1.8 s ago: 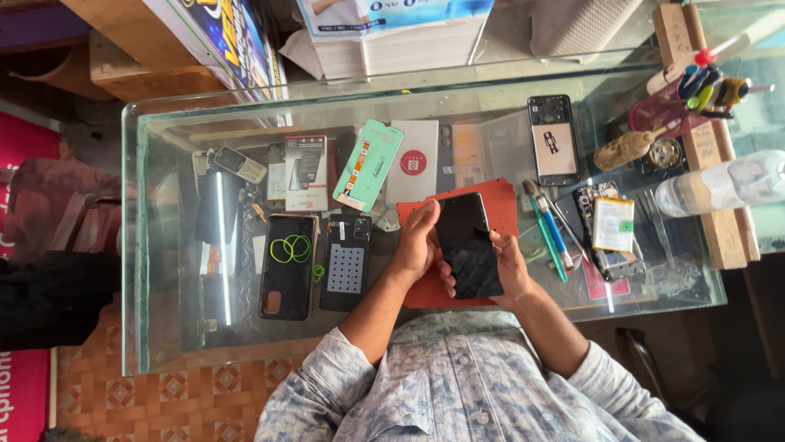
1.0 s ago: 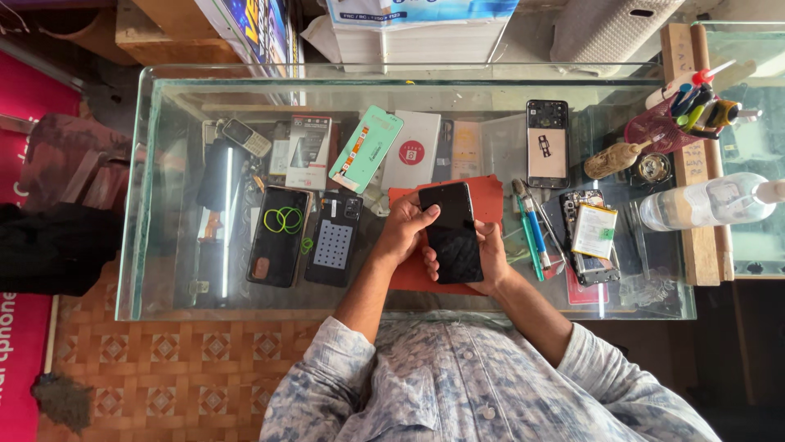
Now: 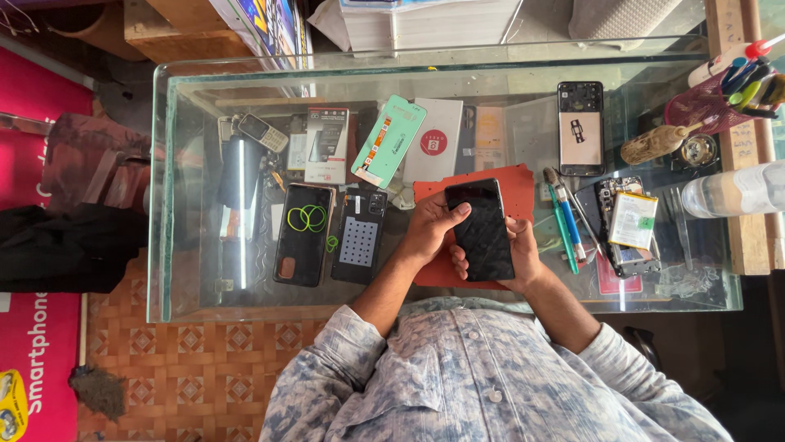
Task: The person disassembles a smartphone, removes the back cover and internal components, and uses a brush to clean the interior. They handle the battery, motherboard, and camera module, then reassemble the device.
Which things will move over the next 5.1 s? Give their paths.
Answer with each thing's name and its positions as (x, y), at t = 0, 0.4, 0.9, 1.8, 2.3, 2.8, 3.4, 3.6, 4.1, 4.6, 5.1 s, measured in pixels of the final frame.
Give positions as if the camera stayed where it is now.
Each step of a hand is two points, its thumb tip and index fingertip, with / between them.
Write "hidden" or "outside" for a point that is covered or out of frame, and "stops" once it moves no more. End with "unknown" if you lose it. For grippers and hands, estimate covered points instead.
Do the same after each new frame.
black smartphone: (480, 230) (478, 232) (478, 230) (479, 231) (479, 231) (476, 233) (481, 246) (483, 247) (482, 247) (482, 243) (491, 250)
left hand: (466, 204)/(475, 202) (464, 206)/(473, 205) (466, 204)/(474, 201) (464, 206)/(471, 205) (464, 207)/(472, 203) (460, 209)/(468, 203) (472, 275)/(470, 249) (477, 274)/(474, 256) (478, 259)/(472, 245) (485, 249)/(478, 237) (490, 226)/(479, 222)
right hand: (507, 216)/(463, 229) (506, 218)/(461, 233) (505, 215)/(459, 227) (503, 213)/(458, 229) (503, 217)/(462, 228) (510, 222)/(457, 234) (495, 266)/(498, 219) (496, 265)/(499, 220) (489, 265)/(487, 227) (489, 251)/(492, 215) (506, 235)/(465, 223)

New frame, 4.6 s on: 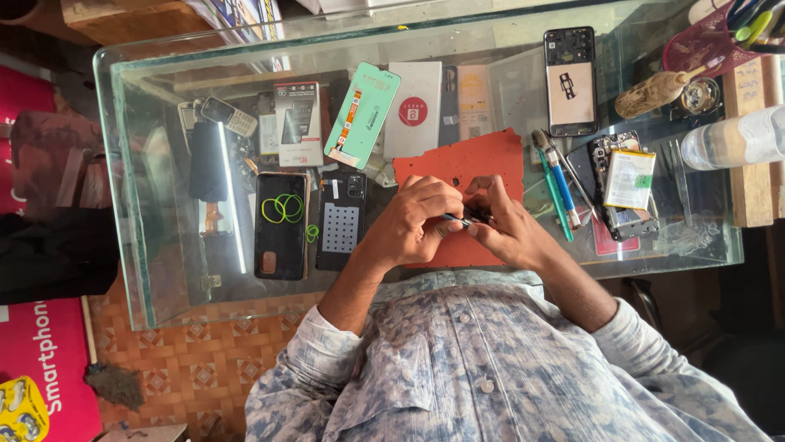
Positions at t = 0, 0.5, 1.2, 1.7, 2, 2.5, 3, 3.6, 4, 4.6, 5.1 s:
black smartphone: (464, 219) (473, 225) (473, 232) (476, 228) (476, 211) (465, 199) (476, 199) (456, 196) (460, 196) (445, 198) (442, 196)
left hand: (465, 225)/(457, 214) (469, 201)/(458, 197) (472, 207)/(463, 203) (472, 202)/(462, 198) (462, 217)/(457, 199) (441, 226)/(445, 217) (443, 228)/(447, 212) (444, 199)/(399, 155) (438, 190)/(400, 156) (458, 197)/(402, 155) (459, 197)/(399, 151)
right hand: (472, 226)/(474, 186) (488, 207)/(446, 196) (481, 207)/(443, 200) (496, 206)/(449, 204) (482, 229)/(475, 190) (489, 216)/(492, 184) (503, 228)/(507, 196) (485, 210)/(485, 194) (493, 201)/(480, 198) (494, 246)/(472, 203) (492, 241)/(475, 208)

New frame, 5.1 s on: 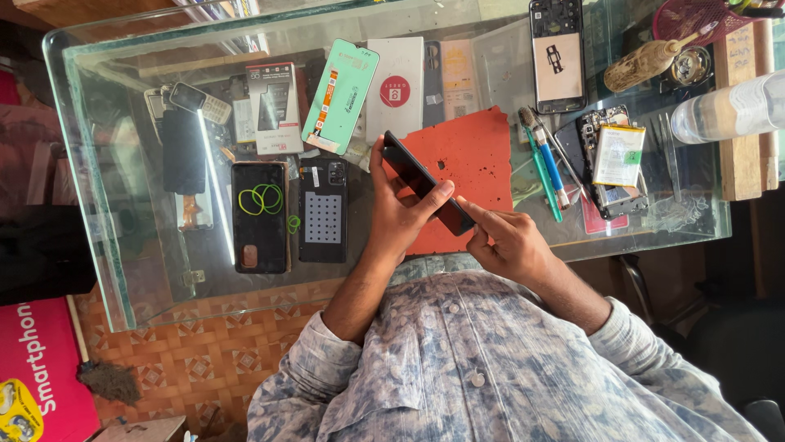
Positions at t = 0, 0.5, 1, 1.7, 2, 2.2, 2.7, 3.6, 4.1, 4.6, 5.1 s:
black smartphone: (427, 184) (438, 179) (442, 182) (447, 187) (452, 192) (456, 196) (449, 192) (421, 181) (369, 166) (369, 174) (352, 181)
left hand: (445, 186)/(381, 138) (464, 203)/(401, 130) (480, 218)/(419, 136) (478, 229)/(434, 148) (484, 232)/(442, 154) (485, 236)/(450, 159) (475, 233)/(409, 138) (435, 211)/(387, 132) (389, 196)/(326, 138) (373, 207)/(322, 144) (339, 201)/(323, 143)
right hand: (480, 229)/(462, 196) (481, 224)/(474, 198) (477, 212)/(471, 191) (476, 193)/(469, 147) (482, 187)/(471, 156) (488, 183)/(478, 165) (474, 182)/(464, 154) (464, 232)/(452, 207) (420, 245)/(414, 199) (423, 236)/(413, 206) (409, 251)/(391, 207)

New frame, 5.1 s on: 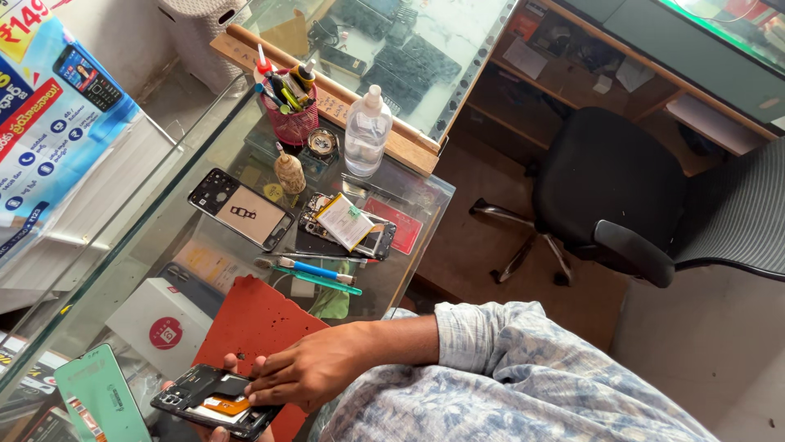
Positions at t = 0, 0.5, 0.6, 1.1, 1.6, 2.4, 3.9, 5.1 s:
black smartphone: (216, 400) (218, 406) (224, 404) (239, 387) (245, 383) (268, 391) (279, 360) (276, 361)
left hand: (223, 421)/(179, 384) (246, 395)/(145, 398) (255, 405)/(149, 400) (290, 400)/(181, 381) (299, 396)/(189, 381) (266, 424)/(224, 356) (299, 377)/(251, 351) (302, 381)/(251, 357)
right hand: (305, 409)/(253, 400) (299, 410)/(258, 393) (296, 405)/(258, 385) (271, 380)/(229, 351) (268, 370)/(245, 347) (293, 363)/(273, 342) (336, 274)/(335, 265) (316, 315)/(308, 311)

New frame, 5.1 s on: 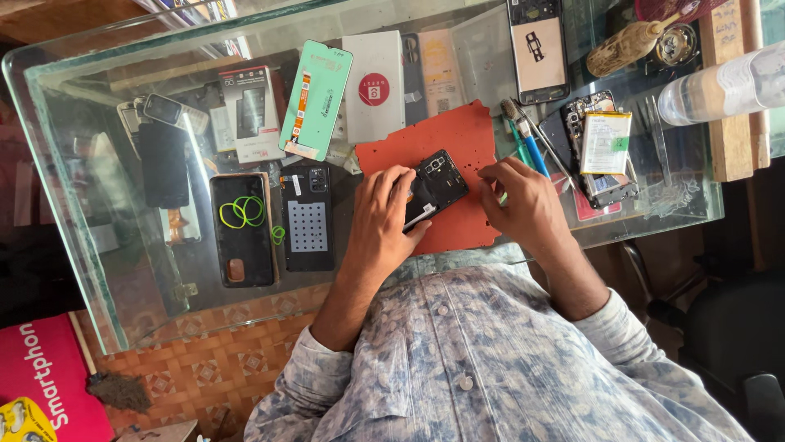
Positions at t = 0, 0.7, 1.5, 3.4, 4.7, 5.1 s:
lime green screwdriver: hidden hidden hidden (687, 41) (436, 156) (434, 158)
left hand: (426, 226)/(413, 172) (424, 223)/(416, 179) (428, 222)/(419, 183) (429, 221)/(422, 190) stops
right hand: (488, 184)/(485, 174) (556, 164)/(558, 162) outside (706, 23)/(698, 18) (437, 167)/(456, 143) (430, 178)/(431, 164)

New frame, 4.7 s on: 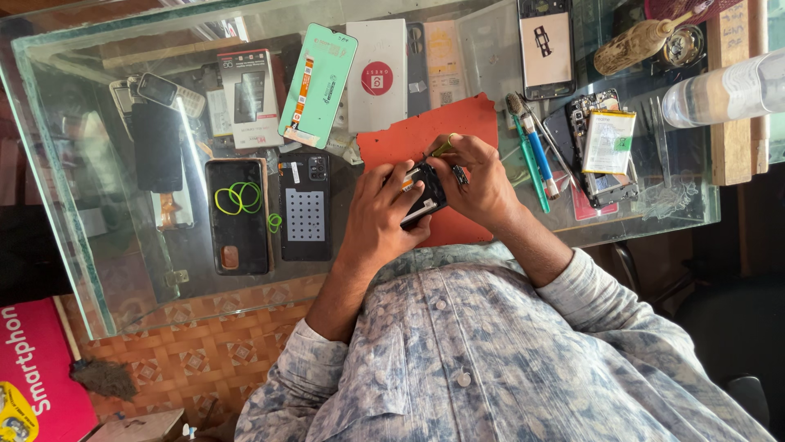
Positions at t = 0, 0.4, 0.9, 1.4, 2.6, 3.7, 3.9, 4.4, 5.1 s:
black smartphone: (420, 194) (421, 196) (420, 195) (422, 194) (421, 190) (421, 183) (423, 178) (426, 175) (431, 156)
lime green screwdriver: (439, 150) (437, 152) (435, 154) (432, 151) (513, 132) stops
left hand: (424, 219)/(419, 187) (424, 217)/(419, 185) (423, 217)/(422, 191) (423, 216)/(421, 190) (430, 221)/(404, 162) (403, 174)/(404, 157) (418, 188)/(405, 144) (425, 180)/(397, 127) (430, 192)/(416, 151)
right hand: (437, 162)/(458, 138) (430, 172)/(432, 158) (432, 157)/(441, 137) (421, 163)/(443, 130) (485, 184)/(488, 172) (438, 243)/(432, 217) (448, 237)/(442, 208) (461, 236)/(456, 205) (450, 174)/(454, 107)

